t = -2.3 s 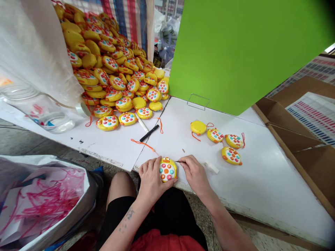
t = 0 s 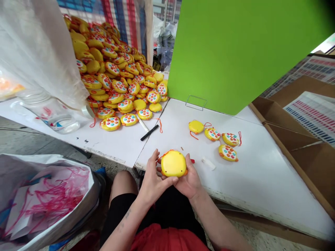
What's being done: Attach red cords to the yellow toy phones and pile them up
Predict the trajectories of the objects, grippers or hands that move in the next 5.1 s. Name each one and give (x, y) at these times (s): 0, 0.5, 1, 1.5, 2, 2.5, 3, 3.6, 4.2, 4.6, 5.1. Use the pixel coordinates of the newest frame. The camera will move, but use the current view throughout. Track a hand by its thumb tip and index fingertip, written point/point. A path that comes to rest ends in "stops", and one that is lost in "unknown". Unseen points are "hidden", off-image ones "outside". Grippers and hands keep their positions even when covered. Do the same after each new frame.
yellow toy phone with red cord: (173, 164) (190, 149) (227, 123) stops
yellow toy phone with red cord: (129, 119) (129, 119) (132, 119) (165, 149) (164, 151) (164, 153) (163, 153) (168, 158) (167, 169) (169, 170) (171, 170)
small white wiping pad: (209, 163) (209, 163) (209, 163) (209, 163) (209, 163) (209, 163) (209, 163) (209, 163) (210, 165) (173, 158) (189, 155)
left hand: (175, 175)/(158, 150) (146, 138)/(146, 136) (136, 124)/(134, 117) (167, 161)/(153, 139) (167, 161)/(156, 140) (168, 163)/(158, 141) (162, 155)/(157, 141) (173, 164)/(159, 148) (170, 169)/(165, 160) (173, 174)/(171, 164) (174, 173)/(171, 162)
right hand: (186, 153)/(169, 155) (205, 144)/(188, 142) (169, 150)/(160, 148) (173, 147)/(168, 144) (169, 151)/(168, 142) (167, 151)/(165, 146) (172, 150)/(165, 143) (178, 158)/(169, 153) (208, 165)/(206, 159) (176, 163)/(170, 157) (190, 155)/(184, 156)

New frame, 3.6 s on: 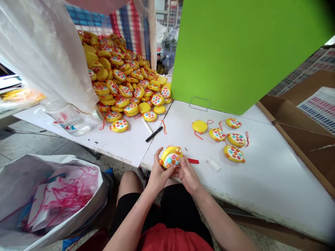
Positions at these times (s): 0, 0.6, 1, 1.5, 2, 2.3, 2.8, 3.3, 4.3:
yellow toy phone with red cord: (171, 158) (170, 168) (173, 170) stops
small white wiping pad: (214, 165) (214, 166) (176, 158) (193, 155) (187, 154) (172, 158) (175, 160) (186, 168) (189, 151)
left hand: (177, 164)/(163, 149) (173, 169)/(169, 160) (177, 173)/(174, 164) (178, 173)/(175, 162) (178, 172)/(175, 164) (178, 172)/(174, 164) (178, 175)/(176, 165) (177, 173)/(174, 163) (175, 173)/(173, 160)
right hand: (182, 157)/(173, 154) (212, 166)/(210, 160) (179, 163)/(174, 156) (194, 155)/(188, 156) (185, 155)/(182, 158) (174, 163)/(171, 160) (178, 163)/(174, 164) (189, 167)/(184, 168) (191, 154)/(186, 153)

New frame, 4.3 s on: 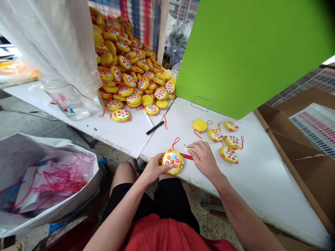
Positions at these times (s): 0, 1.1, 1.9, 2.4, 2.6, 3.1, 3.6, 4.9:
yellow toy phone with red cord: (172, 162) (206, 135) (196, 134) stops
yellow toy phone with red cord: (121, 115) (121, 115) (168, 148) (166, 148) (166, 150) (167, 149) (165, 150) hidden
small white wiping pad: (188, 147) hidden (211, 152) stops
left hand: (175, 166)/(172, 154) (142, 127)/(136, 119) (171, 160)/(165, 141) (165, 149)/(161, 138) (172, 159)/(161, 136) (168, 151)/(162, 135) (172, 158)/(161, 136) (170, 157)/(171, 150)
right hand: (191, 150)/(186, 149) (213, 139)/(219, 131) (176, 145)/(173, 137) (171, 151)/(171, 140) (170, 150)/(170, 144) (178, 144)/(169, 140) (175, 145)/(168, 141) (200, 122)/(205, 120)

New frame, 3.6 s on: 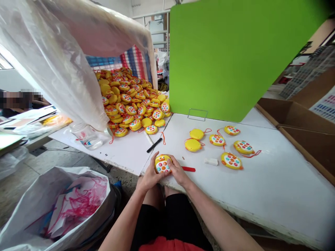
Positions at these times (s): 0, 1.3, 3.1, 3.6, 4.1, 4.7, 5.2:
yellow toy phone with red cord: (163, 165) hidden hidden (183, 122) (183, 122) (200, 124) (160, 158)
black marker: (154, 145) (154, 145) (123, 147) (122, 145) (123, 143) (119, 148) (119, 148)
white marker: (148, 139) (148, 139) (119, 141) (119, 140) (120, 140) (117, 145) (117, 145)
bunch of yellow toy phones: hidden (143, 107) (137, 109) (148, 120) (162, 124) stops
left hand: (168, 172)/(157, 153) (167, 171)/(168, 165) (123, 151)/(123, 148) (123, 149)/(122, 146) (124, 147)/(122, 144) (116, 144)/(115, 142) unknown
right hand: (168, 159)/(163, 157) (198, 132)/(202, 129) (136, 110)/(139, 108) (148, 126)/(148, 121) (165, 122)/(166, 117) (199, 124)/(198, 119) (166, 162)/(167, 149)

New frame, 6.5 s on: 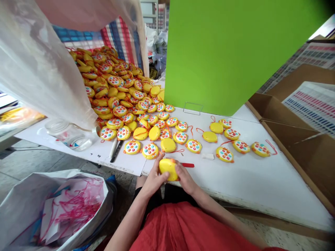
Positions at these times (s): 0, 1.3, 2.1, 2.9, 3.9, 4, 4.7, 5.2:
yellow toy phone with red cord: (169, 169) (210, 146) stops
yellow toy phone with red cord: (150, 151) (159, 156) (168, 163) (169, 165) (167, 162) (166, 163) (205, 133) (204, 117)
left hand: (169, 170)/(164, 155) (153, 152)/(159, 149) (169, 165)/(163, 151) (175, 173)/(164, 152) (168, 167)/(161, 152) (173, 170)/(161, 155) (159, 159)/(156, 150) (158, 160)/(156, 156)
right hand: (172, 169)/(166, 159) (163, 175)/(167, 150) (173, 164)/(172, 151) (174, 163)/(171, 154) (178, 160)/(166, 163) (177, 162)/(166, 163) (203, 141)/(193, 139) (166, 147)/(165, 141)

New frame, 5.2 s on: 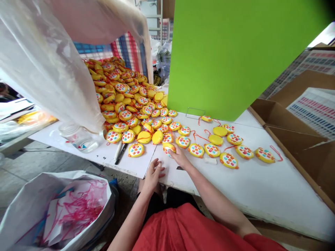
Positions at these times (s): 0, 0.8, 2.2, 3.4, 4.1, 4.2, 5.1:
yellow toy phone with red cord: (169, 148) (170, 169) (174, 171) stops
small white wiping pad: (211, 160) (211, 160) (203, 157) (176, 163) (174, 162) (177, 159) (176, 162)
left hand: (161, 163)/(159, 159) (167, 165)/(164, 155) (175, 171)/(165, 157) (178, 175)/(174, 167) stops
right hand: (169, 151)/(168, 144) (174, 168)/(171, 156) (201, 160)/(196, 155) (177, 163)/(174, 163) (175, 162)/(174, 164) (176, 159)/(175, 161) (176, 163)/(177, 163)

